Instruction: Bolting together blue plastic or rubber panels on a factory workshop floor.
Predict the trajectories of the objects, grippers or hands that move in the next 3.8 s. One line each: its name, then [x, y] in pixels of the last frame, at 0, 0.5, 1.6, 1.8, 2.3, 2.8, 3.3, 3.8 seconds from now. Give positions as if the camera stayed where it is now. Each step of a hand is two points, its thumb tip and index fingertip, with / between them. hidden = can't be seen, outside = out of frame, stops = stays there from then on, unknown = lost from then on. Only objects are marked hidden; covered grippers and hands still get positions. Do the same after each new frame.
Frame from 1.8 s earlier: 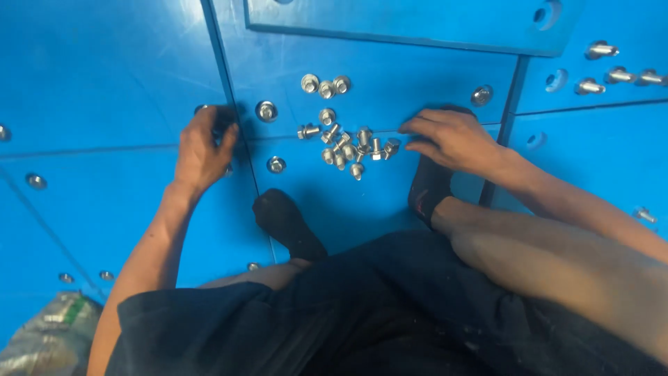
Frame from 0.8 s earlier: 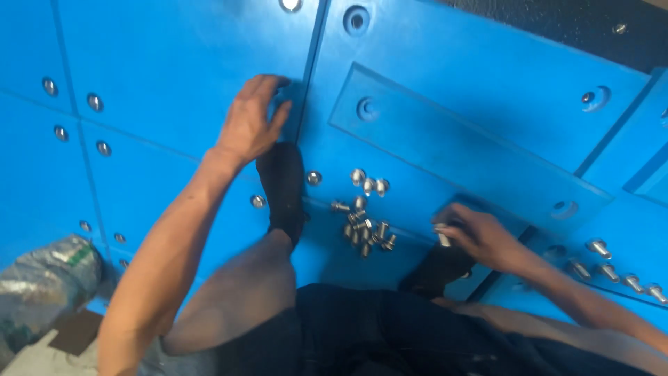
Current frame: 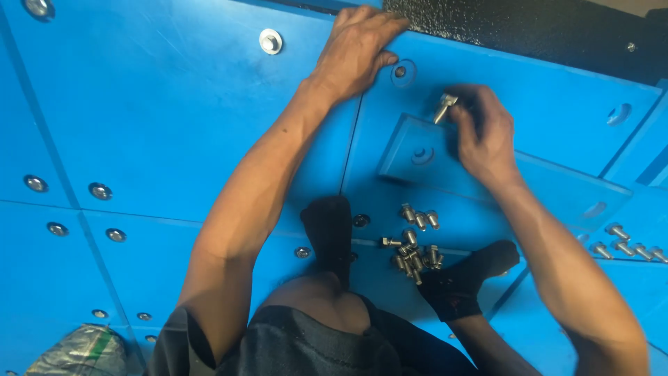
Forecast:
steel bolt with washer: [446, 107] [440, 79] [397, 72] stops
left hand: [394, 59]/[405, 21] [391, 53]/[400, 23] [394, 44]/[399, 22] stops
right hand: [455, 112]/[452, 97] [450, 77]/[449, 65] [406, 82]/[400, 74] [406, 79]/[402, 75] [405, 77]/[400, 72] [395, 81]/[401, 76] [401, 80]/[407, 72] [389, 83]/[418, 63]

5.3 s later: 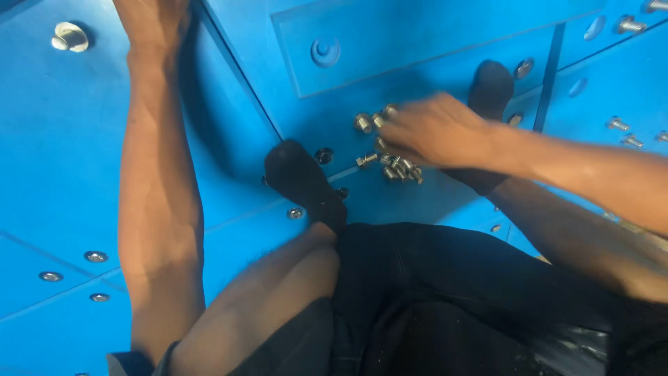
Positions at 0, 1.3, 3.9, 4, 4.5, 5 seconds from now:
right hand: [388, 152]/[392, 134] outside outside outside outside outside

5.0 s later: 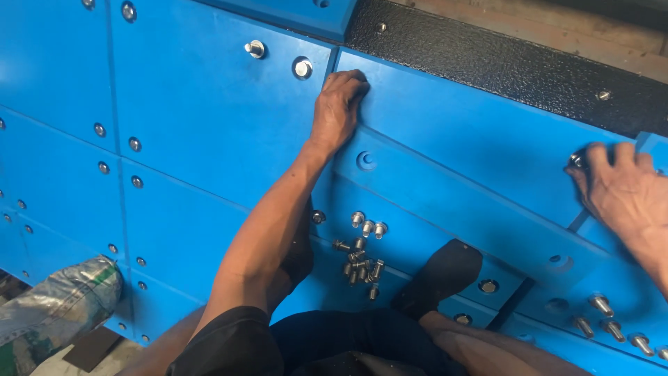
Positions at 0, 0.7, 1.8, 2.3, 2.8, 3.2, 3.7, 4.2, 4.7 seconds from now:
narrow blue plastic strip with two holes: [459, 209] [459, 209] [459, 209] [459, 209] [459, 209] [459, 209] [459, 209] [468, 205] [487, 124]
steel bolt with washer: [577, 161] [573, 162] [575, 161] hidden hidden hidden hidden [591, 155] [591, 155]
pile of steel bolts: [362, 256] [362, 256] [362, 256] [362, 256] [362, 256] [368, 244] [373, 242] [360, 228] [366, 221]
left hand: [360, 95]/[365, 88] [359, 96]/[366, 86] [444, 223]/[480, 210] [461, 205]/[497, 198] [435, 265]/[461, 246] [401, 273]/[418, 264] [377, 272]/[387, 270] [355, 268]/[359, 265] [380, 252]/[394, 250]
right hand: [568, 172]/[604, 173] [569, 173]/[589, 163] [600, 175]/[597, 165] unknown

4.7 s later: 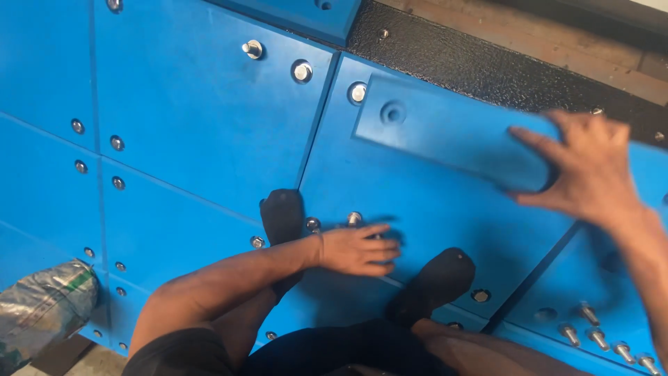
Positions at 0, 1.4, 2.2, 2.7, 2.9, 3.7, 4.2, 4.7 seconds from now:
narrow blue plastic strip with two holes: [485, 141] [531, 45] [506, 15] [511, 5] [512, 4] [536, 9] [597, 4] [566, 1]
left hand: [374, 267]/[388, 265] [406, 116]/[414, 63] [519, 94]/[524, 18] [520, 90]/[525, 14] [518, 89]/[526, 11] [514, 95]/[524, 19] [522, 84]/[548, 7] [511, 90]/[528, 11]
right hand: [520, 202]/[515, 134] [509, 108]/[520, 27] [606, 131]/[620, 57] [608, 127]/[623, 55] [616, 128]/[623, 55] outside [636, 144]/outside [595, 115]/[623, 38]

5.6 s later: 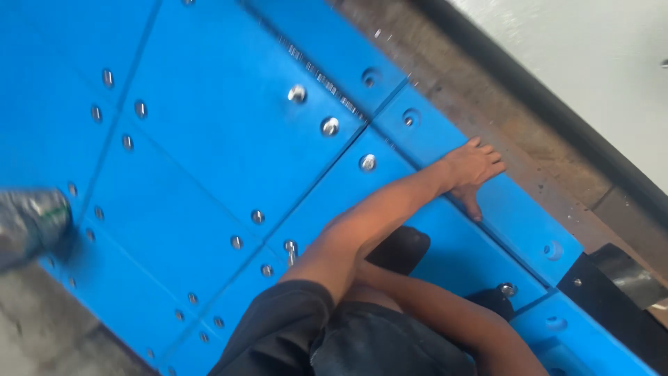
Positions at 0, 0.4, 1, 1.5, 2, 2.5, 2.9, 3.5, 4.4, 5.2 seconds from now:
narrow blue plastic strip with two holes: [478, 183] [493, 186] [474, 192] [500, 188] [497, 186] [494, 184] stops
steel bolt with washer: hidden hidden hidden [458, 275] [587, 284] [562, 250] [556, 249] [561, 250] [551, 248] [553, 249]
left hand: [473, 218]/[501, 168] [480, 219]/[509, 165] [466, 223]/[492, 166] [488, 224]/[517, 164] [485, 223]/[518, 164] [481, 223]/[514, 162] stops
right hand: [343, 271]/[325, 261] [334, 253]/[324, 245] [350, 275]/[335, 265] [461, 279]/[453, 275] [589, 293]/[599, 274] [578, 263]/[581, 250] [575, 264]/[570, 245] [574, 265]/[570, 249] [551, 247]/[572, 255] [561, 252]/[573, 257]

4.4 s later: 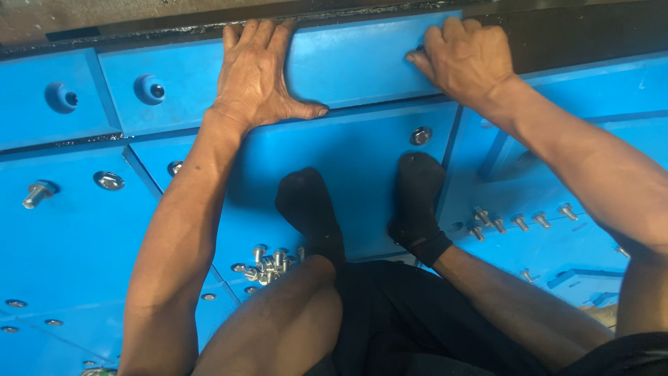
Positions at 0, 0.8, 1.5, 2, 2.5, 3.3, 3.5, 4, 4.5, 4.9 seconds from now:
narrow blue plastic strip with two holes: [289, 75] [285, 77] [284, 80] [282, 83] [284, 90] [256, 75] [272, 86] [259, 84] [258, 88] [272, 83]
steel bolt with washer: hidden hidden hidden hidden hidden [250, 269] [237, 260] [243, 33] outside [158, 58]
left hand: [320, 118]/[288, 22] [318, 122]/[286, 29] [316, 124]/[285, 29] [317, 126]/[286, 32] [314, 129]/[278, 40] [259, 269]/[244, 266] [242, 258]/[233, 256] [239, 28]/[228, 36] [290, 115]/[234, 26] [283, 128]/[251, 48]
right hand: [415, 61]/[443, 46] [423, 63]/[444, 49] [431, 74]/[424, 50] [418, 79]/[427, 56] [308, 85]/[311, 49] [270, 87]/[262, 39] [259, 97]/[254, 46] [255, 69]/[243, 23] [245, 7]/outside [177, 62]/[150, 40]

